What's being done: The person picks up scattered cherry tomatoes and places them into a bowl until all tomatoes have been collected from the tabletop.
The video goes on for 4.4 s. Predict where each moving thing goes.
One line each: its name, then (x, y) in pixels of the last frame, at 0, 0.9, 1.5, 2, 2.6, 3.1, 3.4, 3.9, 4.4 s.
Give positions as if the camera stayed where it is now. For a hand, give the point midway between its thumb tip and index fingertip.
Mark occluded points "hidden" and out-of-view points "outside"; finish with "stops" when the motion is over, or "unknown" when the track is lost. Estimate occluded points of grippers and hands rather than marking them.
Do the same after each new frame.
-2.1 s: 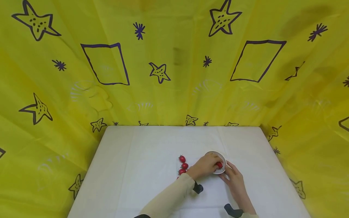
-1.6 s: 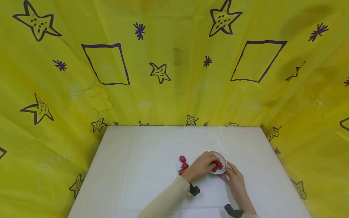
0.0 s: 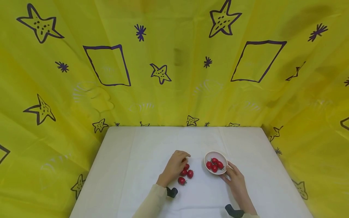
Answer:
red cherry tomato: (184, 159) (184, 159) (190, 155) (199, 156) (212, 159) (214, 162) stops
left hand: (192, 159) (187, 160) (193, 156) (203, 156) (215, 160) (218, 163) (218, 163) (216, 161) (214, 161)

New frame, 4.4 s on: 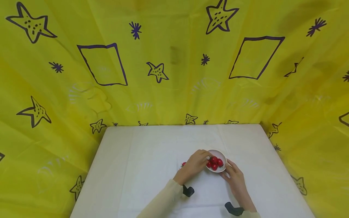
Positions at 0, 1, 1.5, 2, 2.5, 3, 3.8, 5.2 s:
red cherry tomato: (184, 164) (184, 164) (186, 166) (187, 166) (194, 160) (208, 156) (213, 155) (211, 154)
left hand: (213, 159) (192, 165) (190, 166) (190, 167) (198, 162) (213, 157) (217, 155) (211, 159)

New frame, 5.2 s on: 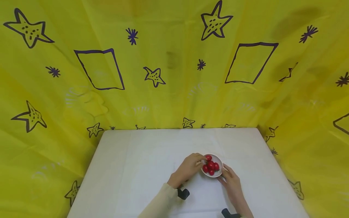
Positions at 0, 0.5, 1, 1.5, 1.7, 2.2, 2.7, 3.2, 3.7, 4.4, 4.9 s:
red cherry tomato: (180, 177) (180, 177) (180, 177) (180, 177) (180, 177) (180, 177) (181, 175) (188, 168) (197, 163) (206, 163) (206, 164)
left hand: (208, 162) (188, 165) (178, 175) (179, 177) (181, 176) (182, 177) (183, 175) (191, 169) (200, 164) (208, 164) (210, 164)

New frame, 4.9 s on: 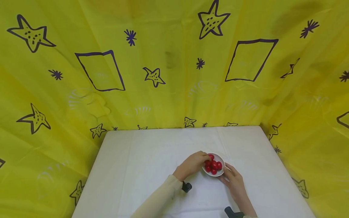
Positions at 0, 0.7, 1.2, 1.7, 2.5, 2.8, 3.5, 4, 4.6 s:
red cherry tomato: hidden hidden hidden hidden (181, 175) (182, 175) (184, 175) (187, 172) (198, 166)
left hand: (211, 163) (211, 163) (206, 162) (197, 167) (184, 174) (184, 175) (186, 175) (190, 173) (201, 168)

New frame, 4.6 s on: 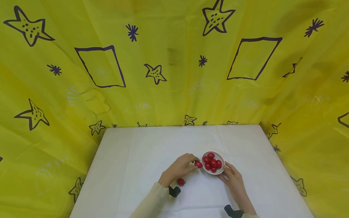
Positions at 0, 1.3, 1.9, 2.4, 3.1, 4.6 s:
red cherry tomato: (198, 165) (212, 169) stops
red cherry tomato: (181, 182) (181, 182) (181, 182) (181, 182) (181, 182) (189, 174)
left hand: (202, 166) (213, 168) (210, 168) (201, 173) (187, 181) (193, 176)

